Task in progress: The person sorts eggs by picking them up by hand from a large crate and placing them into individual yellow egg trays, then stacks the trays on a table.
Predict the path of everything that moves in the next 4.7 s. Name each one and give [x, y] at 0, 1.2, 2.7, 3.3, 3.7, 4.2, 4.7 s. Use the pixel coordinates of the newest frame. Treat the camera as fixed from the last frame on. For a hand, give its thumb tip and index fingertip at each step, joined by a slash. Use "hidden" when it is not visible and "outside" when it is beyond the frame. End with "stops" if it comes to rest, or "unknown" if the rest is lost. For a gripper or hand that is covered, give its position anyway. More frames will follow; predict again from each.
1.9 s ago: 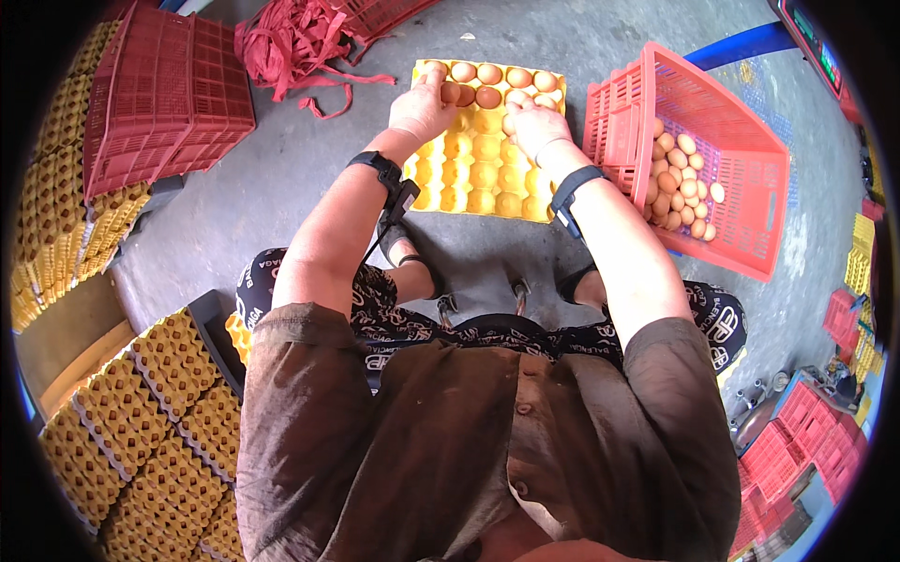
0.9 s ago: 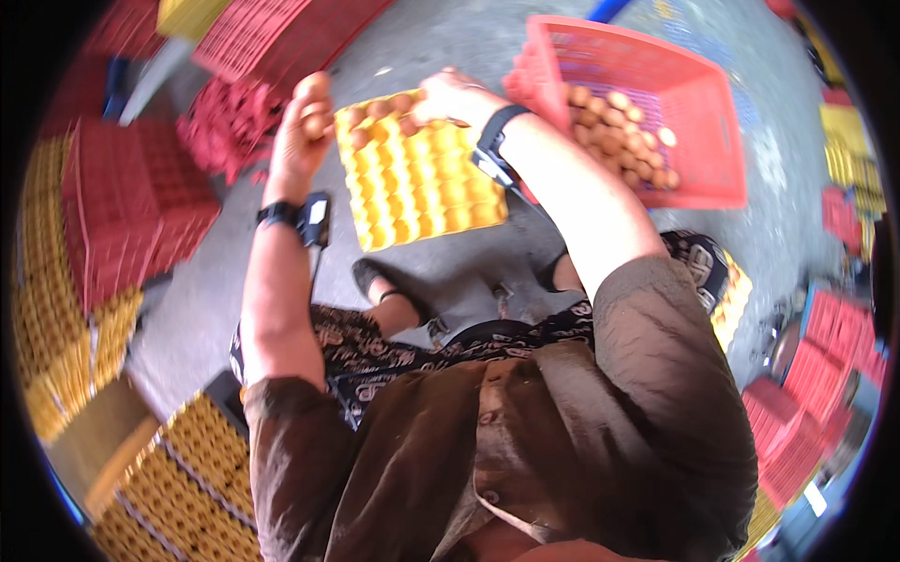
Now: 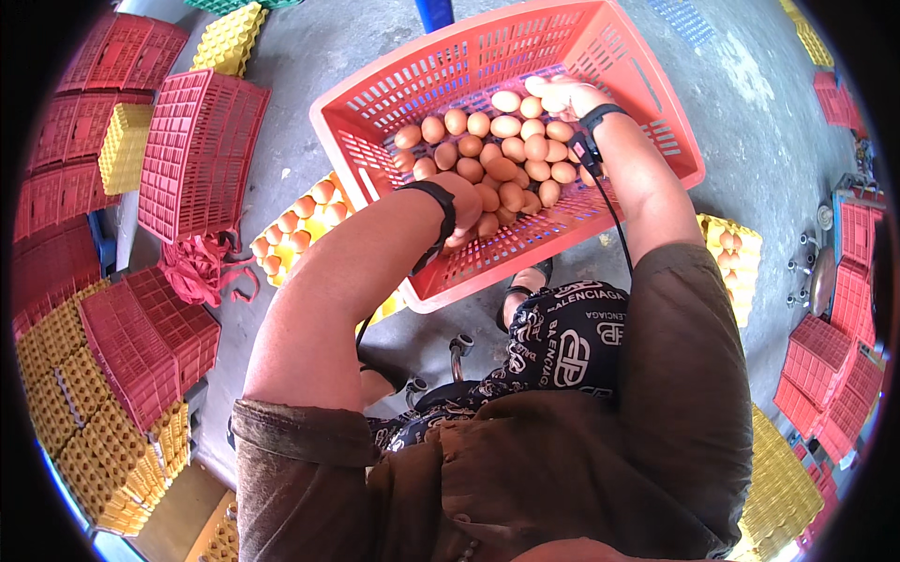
handful of brown eggs: hidden [298, 226] [288, 223] [434, 167] [434, 155] hidden hidden
handful of brown eggs: hidden [344, 195] [257, 213] [569, 153] [585, 120] hidden hidden
handful of brown eggs: [274, 233] [274, 233] hidden hidden hidden [274, 237] [296, 212]
left hand: [454, 232]/[465, 223] [316, 240]/[312, 220] [278, 230]/[275, 226] [445, 175]/[437, 160] [442, 156]/[446, 144] [263, 248]/[257, 228] [294, 212]/[293, 202]
right hand: [537, 86]/[547, 94] [352, 198]/[353, 177] [262, 225]/[272, 198] [566, 179]/[577, 172] [574, 115]/[576, 118] [512, 96]/[496, 80] [365, 381]/[358, 360]

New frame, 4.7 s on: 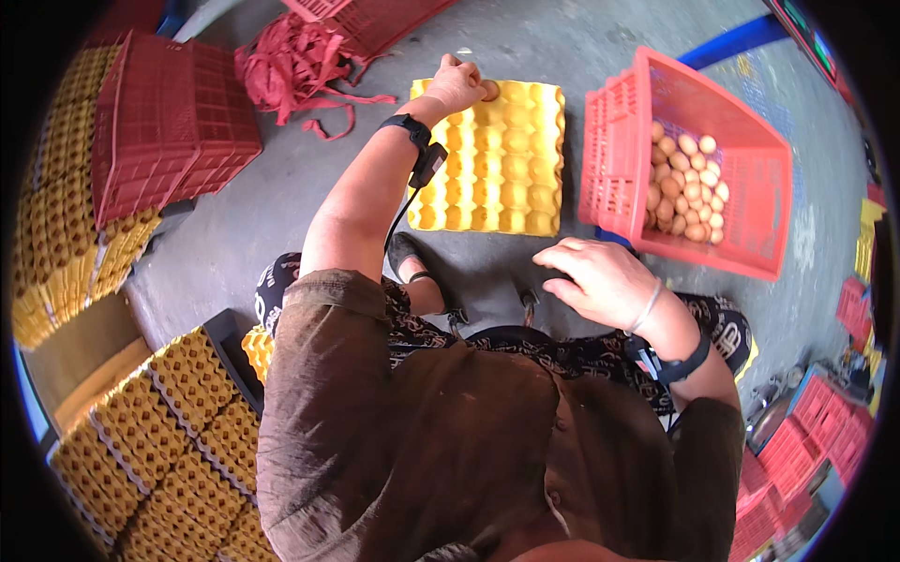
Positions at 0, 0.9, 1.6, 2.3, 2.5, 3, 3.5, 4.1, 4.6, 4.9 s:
yellow egg tray: [487, 157] [487, 157] [487, 157] [485, 129] [276, 222] [288, 386] [298, 379] [287, 414] stops
handful of brown eggs: [481, 90] [678, 136] [678, 115] hidden hidden hidden hidden hidden hidden hidden
handful of brown eggs: hidden hidden hidden [447, 211] [447, 211] [447, 211] [447, 211] [447, 211] [446, 197] [447, 190]
left hand: [478, 89]/[480, 80] [688, 145]/[676, 133] [696, 119]/[679, 111] [429, 132]/[410, 122] [171, 206]/[160, 188] [303, 422]/[297, 417] [327, 400]/[301, 409] [403, 212]/[407, 186] [432, 201]/[432, 190] [453, 206]/[455, 188]
right hand: [552, 286]/[547, 263] [533, 338]/[525, 325] [542, 329]/[533, 319] [573, 276]/[570, 268] [555, 277]/[552, 263] [561, 274]/[553, 254] [562, 267]/[555, 248] [543, 207]/[544, 187] [530, 211]/[536, 184] [523, 201]/[525, 189]

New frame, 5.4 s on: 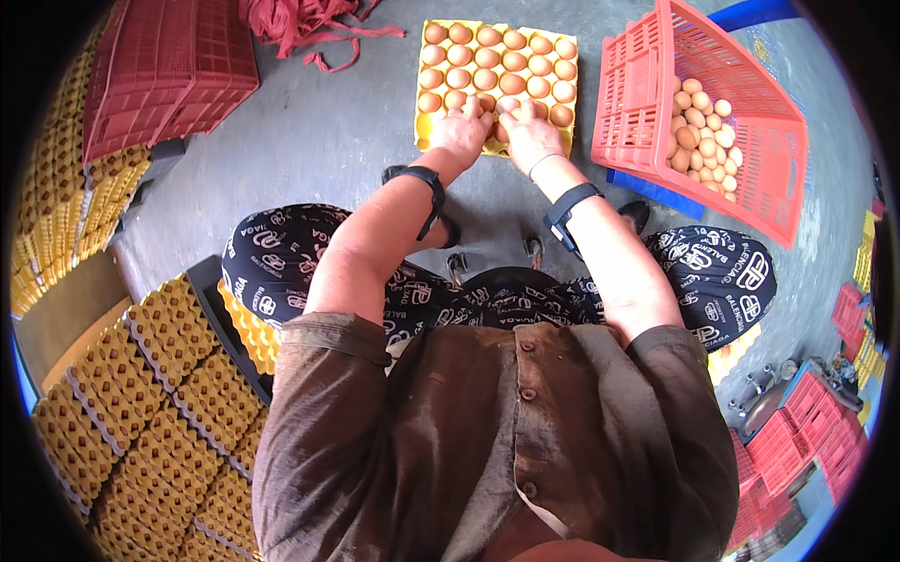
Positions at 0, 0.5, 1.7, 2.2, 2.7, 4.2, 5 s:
handful of brown eggs: [475, 124] [453, 84] hidden hidden hidden hidden hidden
handful of brown eggs: [509, 129] [532, 101] hidden hidden hidden hidden hidden
handful of brown eggs: [456, 101] [456, 101] [456, 101] [448, 96] [453, 95] [683, 100] [686, 91]
handful of brown eggs: [536, 110] [536, 110] [536, 110] [547, 110] [532, 109] [729, 143] [716, 136]
left hand: [482, 133]/[485, 124] [468, 90]/[456, 77] [592, 36]/[597, 20] [437, 103]/[445, 89] [458, 100]/[455, 89] [702, 116]/[693, 112] [682, 105]/[683, 96]
right hand: [512, 131]/[507, 116] [520, 102]/[522, 92] [714, 127]/[716, 125] [566, 120]/[560, 102] [538, 115]/[534, 94] [725, 130]/[719, 129] [723, 119]/[721, 123]

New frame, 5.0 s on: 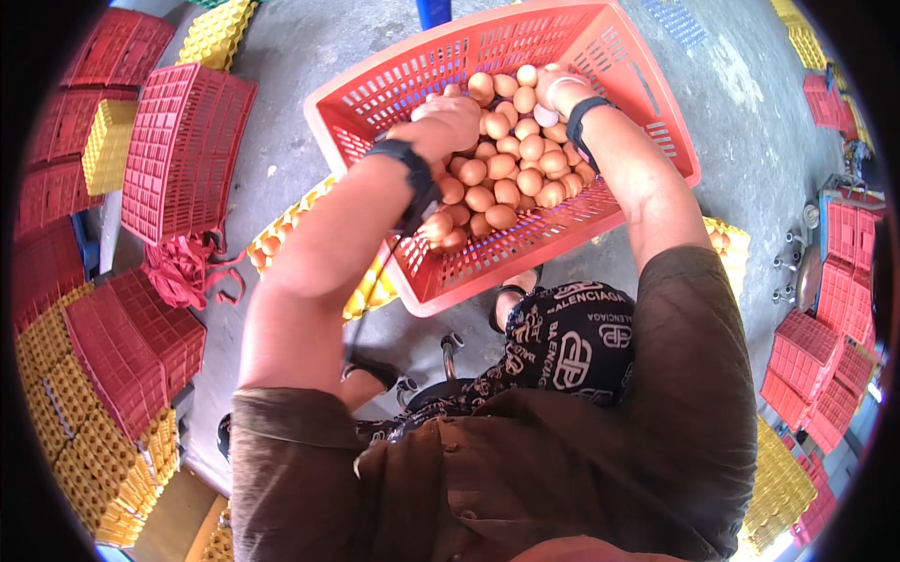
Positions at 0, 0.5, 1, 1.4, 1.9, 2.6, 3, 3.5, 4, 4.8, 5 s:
handful of brown eggs: [308, 257] [308, 257] [300, 265] [308, 259] [318, 247] [237, 253] [434, 171] [423, 173] hidden hidden hidden
handful of brown eggs: [349, 235] [349, 235] [366, 218] [360, 224] [341, 238] [284, 242] [471, 130] [461, 131] hidden hidden hidden
handful of brown eggs: [323, 232] [323, 232] [323, 232] [323, 232] [323, 232] [323, 232] [323, 232] [323, 232] [323, 232] [352, 203] [352, 206]
left hand: [466, 134]/[468, 116] [291, 286]/[286, 266] [292, 275]/[287, 260] [308, 267]/[303, 256] [319, 264]/[322, 244] [225, 247]/[233, 231] [430, 206]/[440, 182] [445, 182]/[459, 167] [289, 276]/[281, 253] [296, 254]/[285, 235] [302, 250]/[297, 228]
right hand: [537, 83]/[544, 85] [422, 137]/[433, 128] [371, 221]/[369, 206] [356, 224]/[351, 207] [333, 243]/[330, 230] [286, 271]/[300, 257] [449, 116]/[457, 120] [432, 126]/[431, 129] [299, 182]/[297, 168] [348, 204]/[341, 187] [347, 214]/[343, 196]

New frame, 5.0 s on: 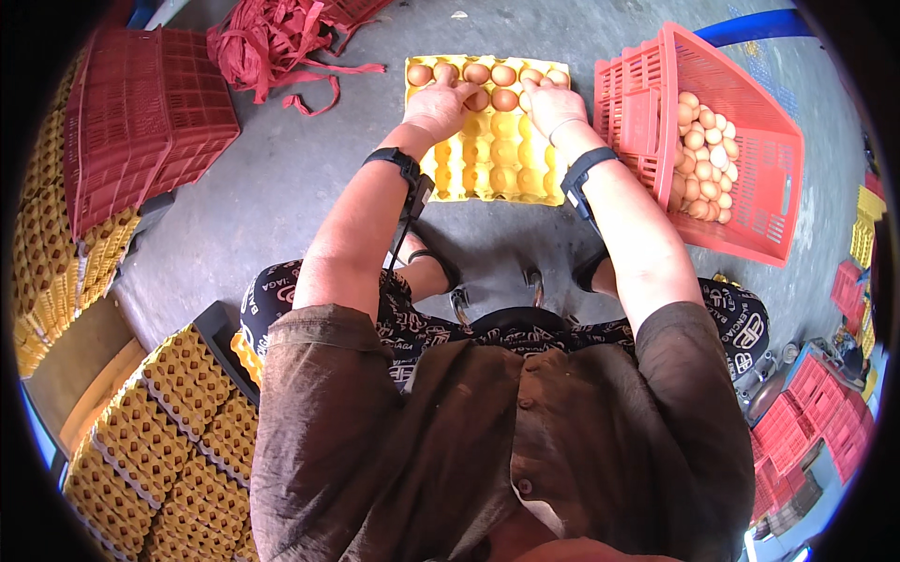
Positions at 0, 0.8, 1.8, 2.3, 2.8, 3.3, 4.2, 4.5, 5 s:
handful of brown eggs: [461, 100] [453, 77] [674, 124] hidden hidden hidden hidden hidden hidden
handful of brown eggs: [526, 101] [502, 79] [693, 135] hidden hidden hidden hidden hidden hidden
handful of brown eggs: [446, 73] [446, 73] [446, 73] [446, 73] [446, 73] [447, 75] [460, 72] [472, 73] [541, 19]
handful of brown eggs: [532, 79] [532, 79] [532, 79] [532, 79] [532, 79] [531, 78] [514, 76] [502, 78] [754, 126]
left hand: [463, 103]/[472, 81] [447, 77]/[434, 69] [649, 121]/[640, 113] [687, 95]/[687, 84] [409, 92]/[419, 73] [442, 79]/[447, 65] [456, 78]/[458, 61] [468, 84]/[468, 72] [519, 13]/[508, 10]
right hand: [530, 105]/[531, 87] [496, 98]/[494, 90] [693, 130]/[688, 130] [723, 131]/[725, 126] [662, 28]/[660, 16] [540, 60]/[546, 62] [523, 78]/[511, 62] [494, 67]/[497, 65] [753, 134]/[737, 122]

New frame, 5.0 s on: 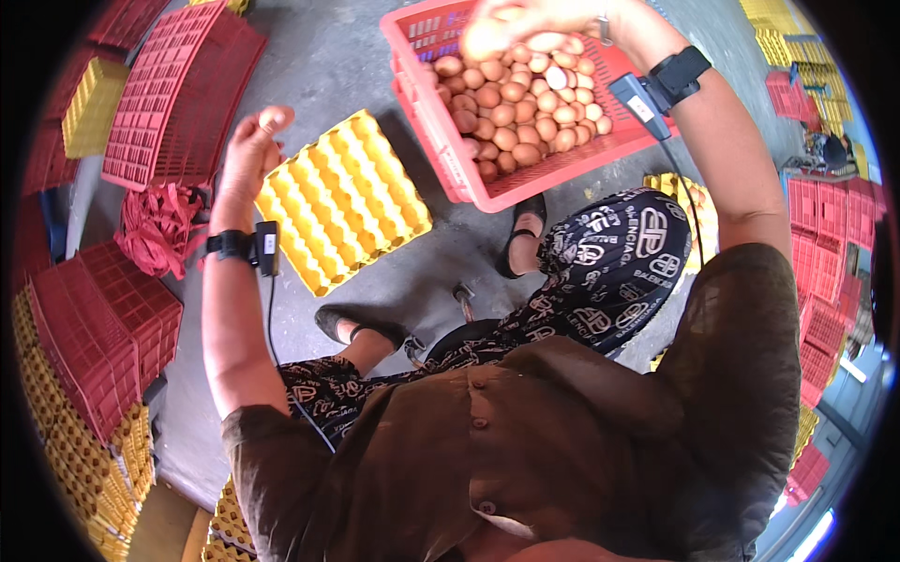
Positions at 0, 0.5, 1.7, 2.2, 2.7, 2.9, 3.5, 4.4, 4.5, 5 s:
yellow egg tray: [340, 201] [340, 201] [207, 347] [334, 450] [325, 438] [329, 447] [320, 440] stops
handful of brown eggs: [271, 126] [504, 150] hidden hidden hidden hidden hidden hidden hidden hidden
handful of brown eggs: [492, 37] [579, 103] hidden hidden hidden hidden hidden hidden hidden hidden
left hand: [280, 115]/[279, 113] [507, 170]/[502, 163] [105, 431]/[112, 435] [317, 508]/[317, 503] [306, 493]/[290, 496] [342, 453]/[326, 471] [386, 452]/[367, 456] [321, 533]/[329, 527] [312, 541]/[317, 535] unknown
right hand: [494, 47]/[481, 48] [592, 117]/[590, 112] [415, 194]/[402, 181] [448, 161]/[440, 158] [430, 168]/[423, 164] [430, 186]/[420, 184] [469, 305]/[455, 294] [209, 307]/[221, 315] [136, 347]/[150, 354] unknown

